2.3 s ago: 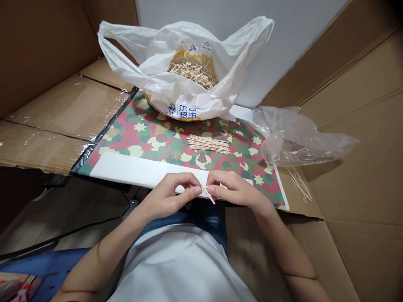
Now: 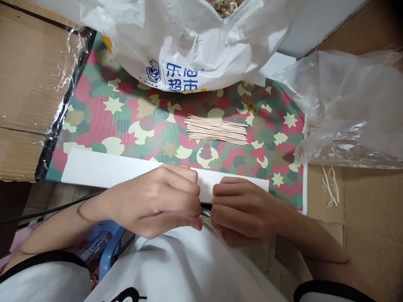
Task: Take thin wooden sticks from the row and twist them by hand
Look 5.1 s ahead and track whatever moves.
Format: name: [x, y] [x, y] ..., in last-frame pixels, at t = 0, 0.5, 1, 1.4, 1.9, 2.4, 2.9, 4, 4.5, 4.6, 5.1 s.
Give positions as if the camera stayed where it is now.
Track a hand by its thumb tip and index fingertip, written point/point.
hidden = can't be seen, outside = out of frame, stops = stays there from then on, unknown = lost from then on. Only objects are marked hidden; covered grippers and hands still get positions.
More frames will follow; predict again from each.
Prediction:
thin wooden stick pair: [206, 219] [206, 229] [204, 186] [209, 175] [209, 174] [210, 183] [210, 181] [211, 178] [213, 193] [212, 192] [209, 202]
left hand: [195, 216]/[198, 232] [193, 227]/[196, 250] [192, 185]/[195, 182] [200, 174]/[196, 170] [206, 183]/[205, 177] [205, 186]/[203, 184] [205, 185]/[211, 173] [209, 181]/[205, 184] [211, 197]/[203, 199] [211, 196]/[202, 200] [211, 207]/[199, 209]
right hand: [214, 220]/[227, 231] [221, 230]/[230, 246] [213, 191]/[214, 202] [213, 185]/[210, 196] [213, 185]/[211, 195] [212, 189]/[214, 205] [212, 189]/[212, 205] [214, 179]/[214, 178] [221, 193]/[225, 204] [221, 192]/[224, 201] [213, 201]/[217, 201]

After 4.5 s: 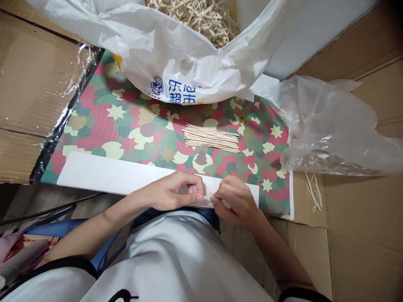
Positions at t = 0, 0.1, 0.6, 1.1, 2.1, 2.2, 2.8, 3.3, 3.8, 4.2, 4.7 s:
thin wooden stick pair: [208, 196] [207, 195] [204, 205] [206, 202] [206, 199] [206, 201] [203, 198] [212, 193] hidden hidden hidden
left hand: [206, 199]/[199, 202] [206, 199]/[198, 202] [205, 209]/[195, 211] [203, 204]/[193, 207] [202, 204]/[197, 206] [201, 198]/[203, 192] [199, 191]/[198, 195] [168, 175]/[174, 176] [145, 170]/[153, 184] [162, 180]/[171, 179] [169, 174]/[175, 179]
right hand: [215, 197]/[219, 207] [215, 196]/[218, 205] [207, 204]/[211, 203] [211, 197]/[219, 204] [218, 202]/[214, 209] [217, 201]/[214, 206] [215, 197]/[211, 199] [222, 193]/[219, 199] outside [218, 137]/[218, 139] [218, 135]/[219, 140]

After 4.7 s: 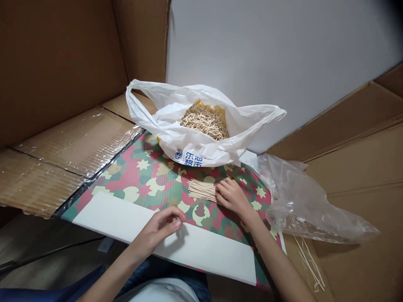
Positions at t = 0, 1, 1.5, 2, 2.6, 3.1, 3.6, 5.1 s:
thin wooden stick pair: hidden [200, 221] [197, 213] [197, 211] [196, 214] [201, 221] [202, 225] [205, 223]
left hand: [182, 219]/[184, 225] [197, 218]/[205, 220] [197, 210]/[198, 213] [197, 211]/[198, 215] [192, 205]/[191, 209] [200, 223]/[199, 231] [201, 231]/[202, 236] [209, 223]/[202, 223]
right hand: [217, 191]/[218, 194] [208, 228]/[207, 234] [202, 221]/[201, 223] [197, 218]/[196, 220] [204, 233]/[205, 235] [205, 220]/[206, 225] [203, 226]/[201, 233] [206, 224]/[211, 230]

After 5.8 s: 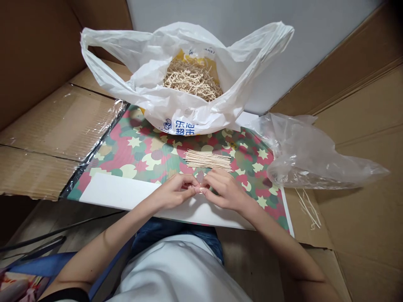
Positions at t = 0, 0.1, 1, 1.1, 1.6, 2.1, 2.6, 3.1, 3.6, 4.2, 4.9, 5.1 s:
thin wooden stick pair: [201, 190] [202, 191] [201, 192] [200, 191] [195, 190] [194, 184] [195, 189] [198, 198] [201, 207] [199, 192] [201, 194] [202, 198]
left hand: [203, 189]/[201, 196] [203, 189]/[202, 195] [194, 198]/[195, 199] [195, 197]/[195, 199] [194, 188]/[191, 192] [187, 179]/[186, 183] [196, 186]/[191, 191] [197, 195]/[191, 202] [195, 201]/[181, 217] [193, 193]/[194, 195] [196, 194]/[194, 201] [196, 196]/[195, 202]
right hand: [204, 189]/[205, 192] [204, 189]/[207, 194] [197, 189]/[205, 197] [196, 189]/[203, 197] [199, 191]/[202, 195] [202, 184]/[205, 191] [198, 188]/[201, 199] [201, 197]/[209, 207] [212, 207]/[219, 221] [208, 199]/[208, 203] [200, 197]/[208, 202] [204, 198]/[204, 200]

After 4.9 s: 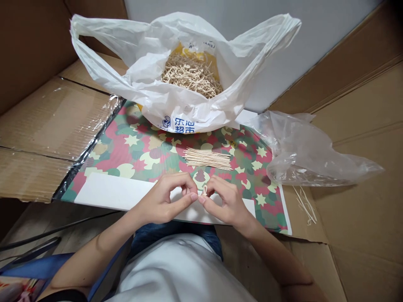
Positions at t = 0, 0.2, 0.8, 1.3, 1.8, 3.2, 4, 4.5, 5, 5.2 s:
thin wooden stick pair: [203, 194] [203, 197] [201, 186] [205, 192] [204, 198] [199, 199] [201, 197] stops
left hand: [198, 194]/[195, 201] [198, 195]/[196, 202] [199, 194]/[199, 188] [192, 195]/[195, 199] [191, 194]/[194, 199] [185, 198]/[187, 204] [193, 202]/[197, 190] [200, 191]/[189, 204] [193, 183]/[193, 191] [199, 193]/[201, 194]

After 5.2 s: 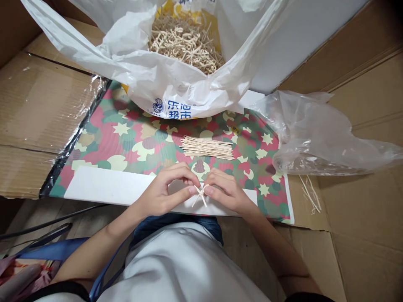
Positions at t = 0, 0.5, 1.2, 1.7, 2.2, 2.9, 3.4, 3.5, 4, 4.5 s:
thin wooden stick pair: hidden hidden hidden hidden hidden [192, 154] [188, 163] [190, 163] [168, 171] [159, 174]
left hand: [196, 188]/[199, 189] [194, 191]/[197, 187] [147, 169]/[157, 179] [156, 173]/[161, 185] [154, 169]/[162, 179] [201, 159]/[197, 152] [200, 162]/[198, 163] [200, 163]/[199, 164] [174, 168]/[174, 170] [160, 171]/[161, 173]
right hand: [205, 187]/[207, 196] [209, 188]/[209, 190] [241, 79]/[238, 79] [206, 143]/[208, 145] [209, 143]/[211, 145] [209, 156]/[210, 163] [206, 163]/[210, 166] [205, 163]/[211, 169] [244, 114]/[244, 122] [209, 141]/[211, 143]

